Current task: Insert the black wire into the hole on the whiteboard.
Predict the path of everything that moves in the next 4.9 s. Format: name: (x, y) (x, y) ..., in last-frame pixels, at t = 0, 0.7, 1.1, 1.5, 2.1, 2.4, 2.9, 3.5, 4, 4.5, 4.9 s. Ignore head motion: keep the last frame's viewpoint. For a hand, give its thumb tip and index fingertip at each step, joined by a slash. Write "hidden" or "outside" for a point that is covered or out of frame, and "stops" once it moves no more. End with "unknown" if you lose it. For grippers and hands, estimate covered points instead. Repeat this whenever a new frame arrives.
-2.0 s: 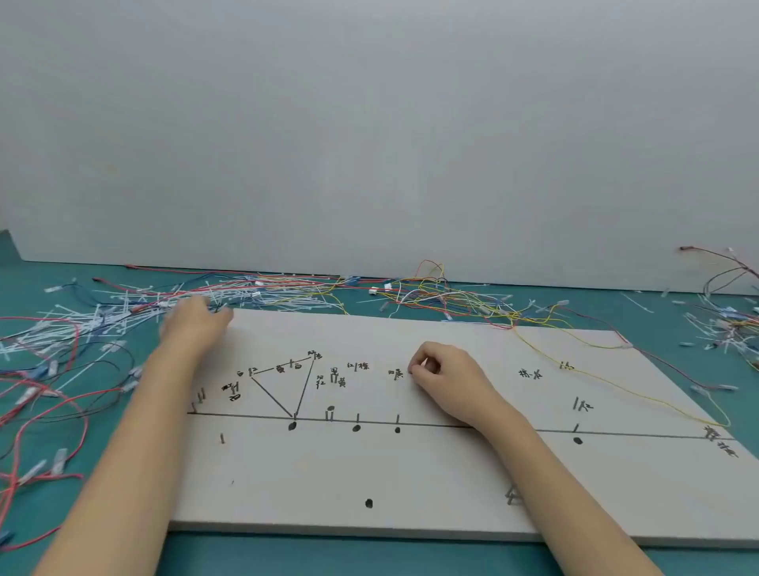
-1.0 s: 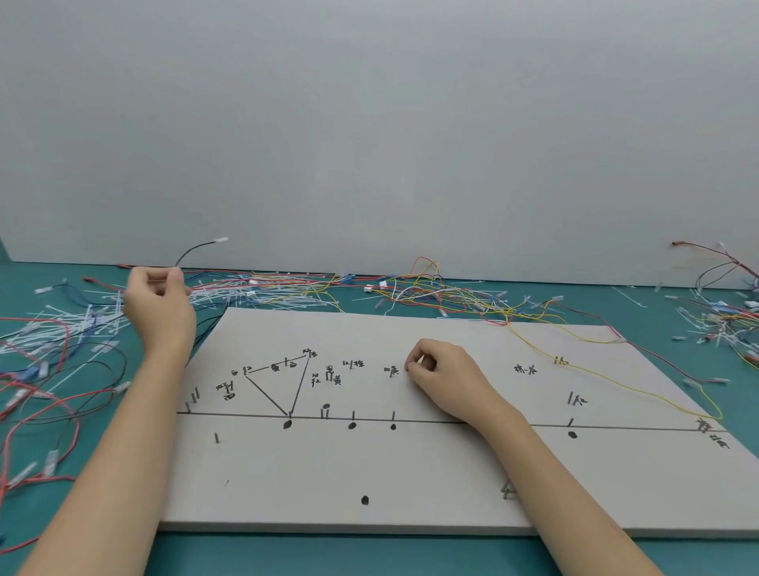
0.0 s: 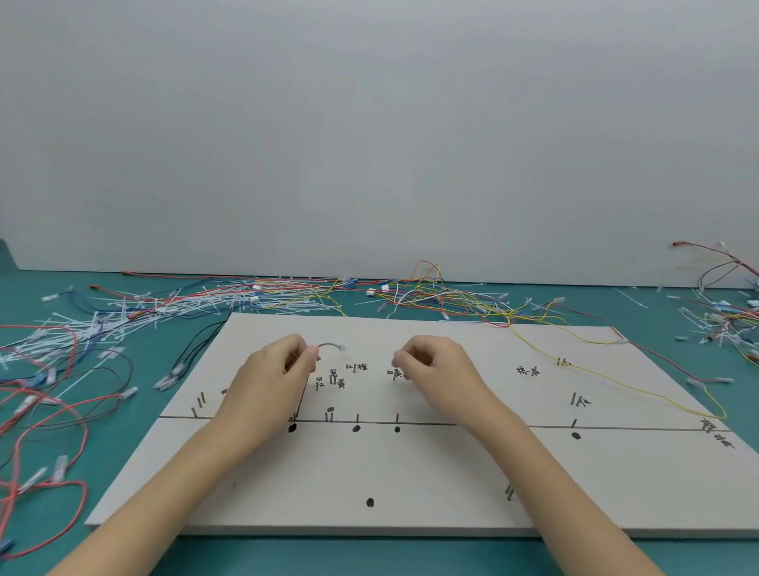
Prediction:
black wire with connectors: (304, 360) (315, 382) (314, 391) (323, 413) (325, 417) (331, 423) (327, 429) (327, 437) stops
left hand: (313, 344)/(307, 373) (333, 368)/(341, 386) (319, 389)/(322, 391) (323, 412)/(327, 422) (320, 409)/(307, 432) (335, 441)/(349, 455) (339, 446)/(341, 388) (342, 472)/(342, 407) (333, 482)/(337, 395) (334, 412)/(327, 404) (332, 401)/(308, 409)
right hand: (399, 354)/(397, 371) (367, 332)/(363, 331) (351, 351)/(350, 350) (336, 365)/(331, 365) (331, 363)/(327, 361) (333, 362)/(328, 360) (334, 364)/(326, 366) (337, 365)/(333, 365) (340, 368)/(333, 363) (381, 345)/(370, 346) (401, 369)/(389, 362)

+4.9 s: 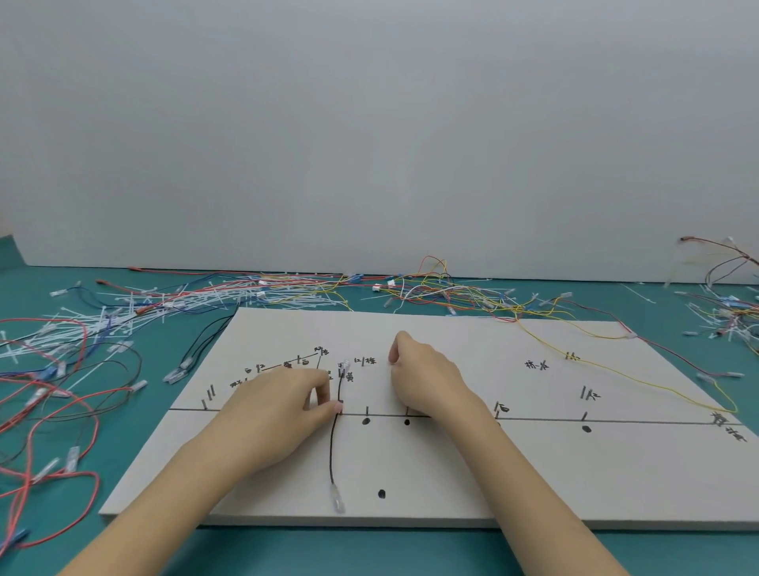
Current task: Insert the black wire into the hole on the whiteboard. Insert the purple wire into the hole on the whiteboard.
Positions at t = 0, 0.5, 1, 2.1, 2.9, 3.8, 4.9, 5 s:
black wire with connectors: (332, 435) (335, 433) (336, 433) (396, 426) stops
whiteboard with black markings: (449, 413) (449, 413) (450, 413) (502, 408) stops
left hand: (341, 393)/(318, 402) (325, 396)/(327, 403) (324, 397)/(326, 403) (393, 389)/(384, 400) (247, 331)/(247, 324) (229, 315)/(221, 306) (217, 319)/(218, 322) (220, 316)/(222, 328)
right hand: (410, 362)/(397, 356) (402, 358)/(393, 355) (404, 360)/(396, 350) (447, 355)/(444, 345) (445, 351)/(441, 355) stops

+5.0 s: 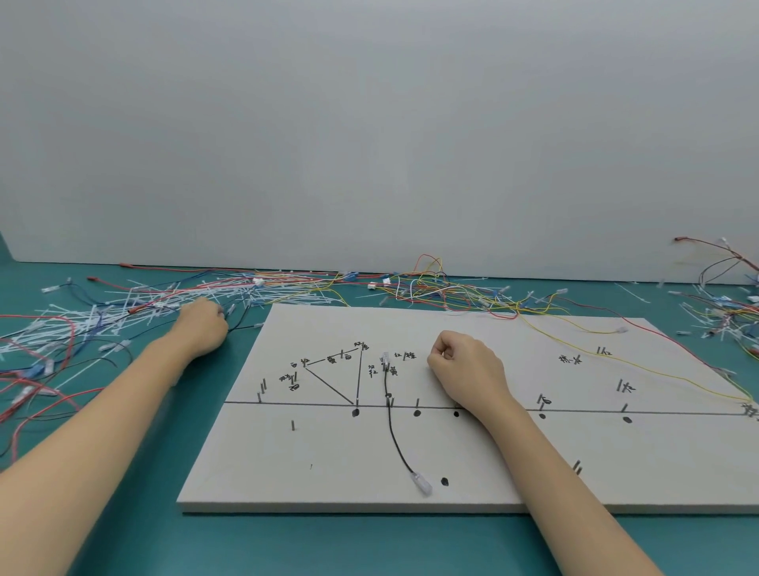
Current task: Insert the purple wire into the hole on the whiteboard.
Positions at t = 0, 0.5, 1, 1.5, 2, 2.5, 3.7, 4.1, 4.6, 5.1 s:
purple two-strand wire: hidden (266, 262) (299, 325) (275, 307) (309, 360) (323, 375) (346, 417) (341, 420) (328, 418) (342, 422)
left hand: (212, 314)/(215, 326) (255, 271)/(276, 254) (308, 316)/(343, 303) (302, 279)/(322, 267) (346, 339)/(364, 325) (373, 336)/(388, 358) (379, 359)/(394, 373) (377, 365)/(380, 365) (362, 371)/(362, 380) (378, 375)/(373, 375)
right hand: (441, 352)/(435, 359) (440, 355)/(435, 360) (442, 338)/(438, 340) (417, 326)/(405, 326) (408, 320)/(395, 329) (410, 328)/(396, 314) (418, 316)/(398, 315) (412, 320)/(403, 328) (401, 331)/(391, 331) (398, 333)/(384, 332)

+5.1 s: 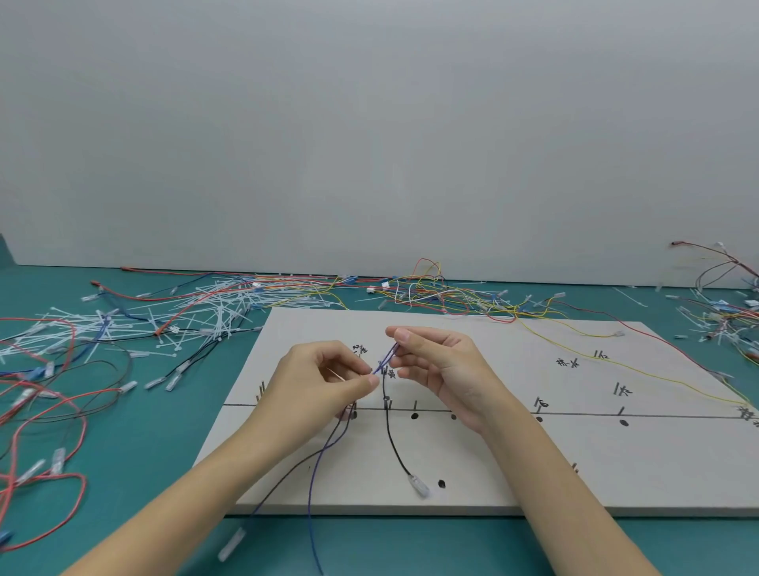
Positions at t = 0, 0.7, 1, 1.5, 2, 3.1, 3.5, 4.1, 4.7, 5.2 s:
purple two-strand wire: (340, 424) (336, 425) (319, 425) (302, 408) (307, 419) (315, 413) (319, 410) (330, 413) (350, 409) (356, 407)
left hand: (375, 377)/(371, 378) (367, 371)/(371, 375) (358, 365)/(364, 374) (340, 364)/(334, 377) (338, 375)/(338, 386) (330, 381)/(342, 383) (332, 378)/(342, 384) (341, 382)/(350, 396) (361, 390)/(361, 407) (341, 403)/(328, 422)
right hand: (395, 336)/(382, 335) (394, 336)/(376, 340) (394, 339)/(376, 340) (393, 331)/(383, 332) (364, 333)/(357, 331) (369, 335)/(358, 335) (370, 337)/(359, 340) (366, 339)/(369, 340) (359, 344)/(356, 337) (366, 338)/(357, 344)

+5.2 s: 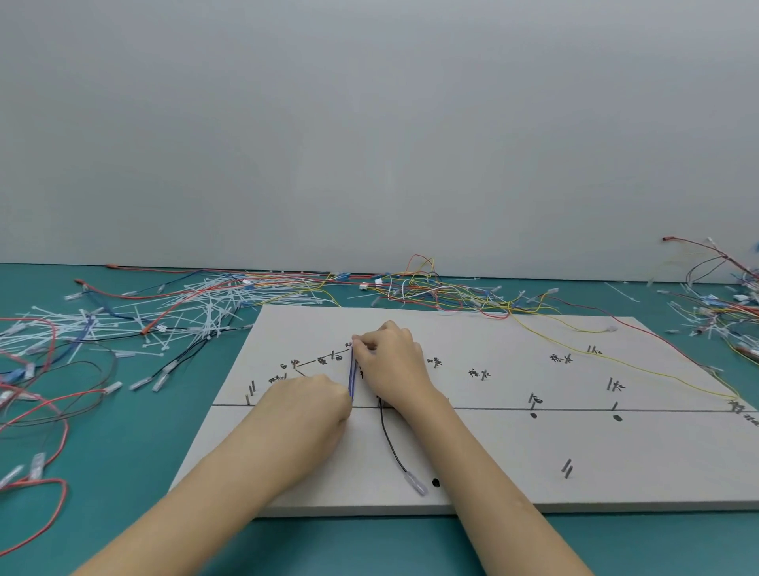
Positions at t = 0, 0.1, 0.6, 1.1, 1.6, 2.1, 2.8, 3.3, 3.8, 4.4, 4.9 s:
purple two-strand wire: (349, 406) (344, 412) (339, 404) (334, 402) (334, 401) (334, 404) (338, 405) (334, 408) (332, 408) (332, 408) (333, 402)
left hand: (333, 402)/(319, 422) (339, 403)/(329, 415) (312, 393)/(311, 402) (278, 374)/(282, 374) (278, 374)/(282, 378) (267, 369)/(305, 365) (355, 396)/(351, 399) (309, 340)/(304, 349) (155, 380)/(156, 352) (198, 356)/(210, 340) (268, 347)/(279, 358)

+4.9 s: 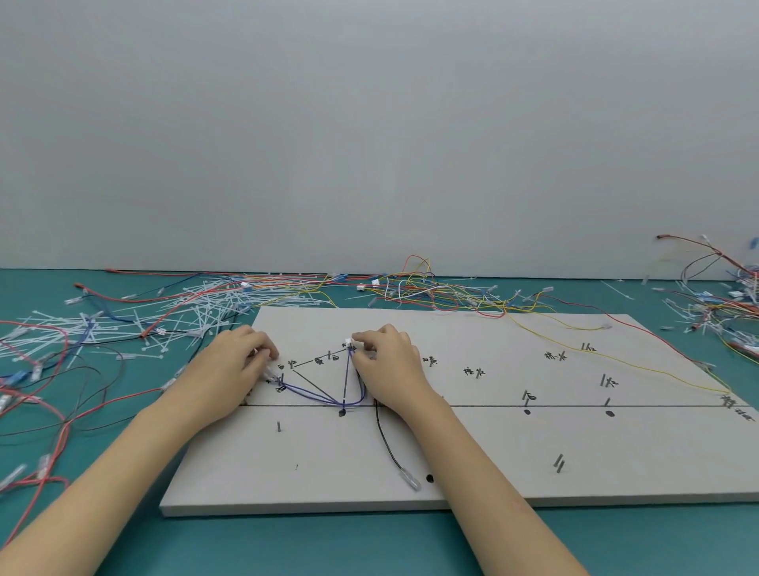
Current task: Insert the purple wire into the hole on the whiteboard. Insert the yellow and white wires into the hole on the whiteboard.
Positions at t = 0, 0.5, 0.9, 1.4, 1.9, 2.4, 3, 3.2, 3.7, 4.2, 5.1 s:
yellow and white wire pair: hidden hidden hidden hidden (296, 286) (296, 286) (296, 286) (294, 285) (290, 276) (290, 256) (280, 285)
left hand: (266, 348)/(278, 358) (302, 377)/(285, 361) (296, 383)/(289, 363) (286, 328)/(286, 329) (250, 310)/(257, 312) (237, 316)/(248, 318) (238, 312)/(250, 311) (246, 305)/(254, 309) (243, 275)/(244, 270) (239, 260)/(250, 254) (303, 240)/(307, 241)

